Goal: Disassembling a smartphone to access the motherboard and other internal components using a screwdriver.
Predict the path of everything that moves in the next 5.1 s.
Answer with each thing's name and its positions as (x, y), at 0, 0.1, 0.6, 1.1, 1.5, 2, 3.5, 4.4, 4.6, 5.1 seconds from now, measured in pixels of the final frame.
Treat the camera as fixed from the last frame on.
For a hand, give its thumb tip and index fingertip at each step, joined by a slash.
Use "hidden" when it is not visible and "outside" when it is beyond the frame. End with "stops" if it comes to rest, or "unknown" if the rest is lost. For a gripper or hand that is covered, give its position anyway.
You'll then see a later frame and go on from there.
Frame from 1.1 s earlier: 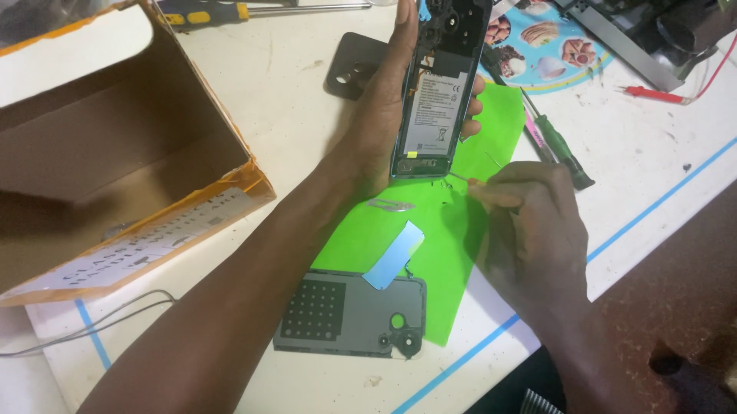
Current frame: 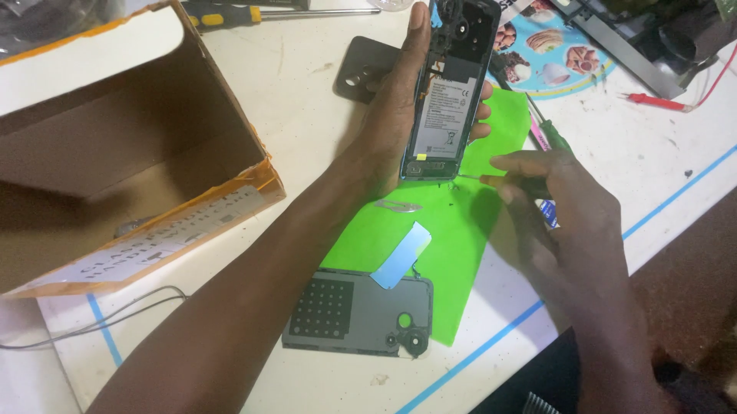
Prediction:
small black screwdriver with yellow and red collar: (506, 183) (505, 185) (504, 190) (510, 183) (509, 179) (520, 180) (493, 179) (515, 168) (511, 179) (504, 186)
right hand: (504, 186)/(500, 167) (503, 196)/(500, 169) (504, 179)/(505, 182) (491, 188)/(504, 168) (497, 181)/(500, 166) (511, 183)/(516, 170) (466, 175)/(471, 179) (484, 169)/(487, 169) (476, 185)/(472, 180) (466, 176)/(465, 163)

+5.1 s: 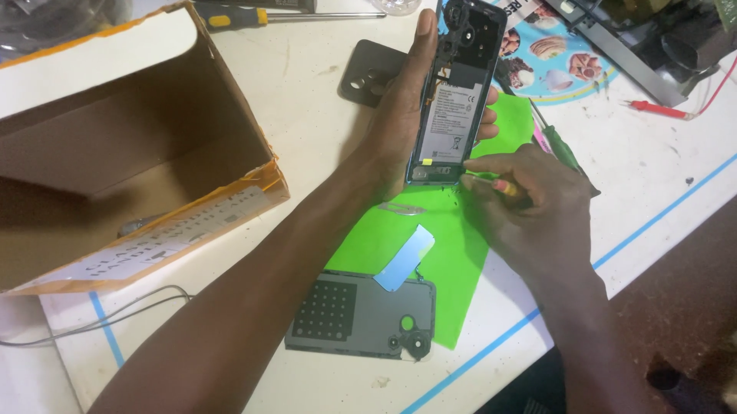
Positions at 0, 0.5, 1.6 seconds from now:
small black screwdriver with yellow and red collar: (507, 189) (476, 173) (510, 189)
right hand: (469, 178)/(468, 165) (467, 177)/(483, 167) (506, 190)/(514, 181)

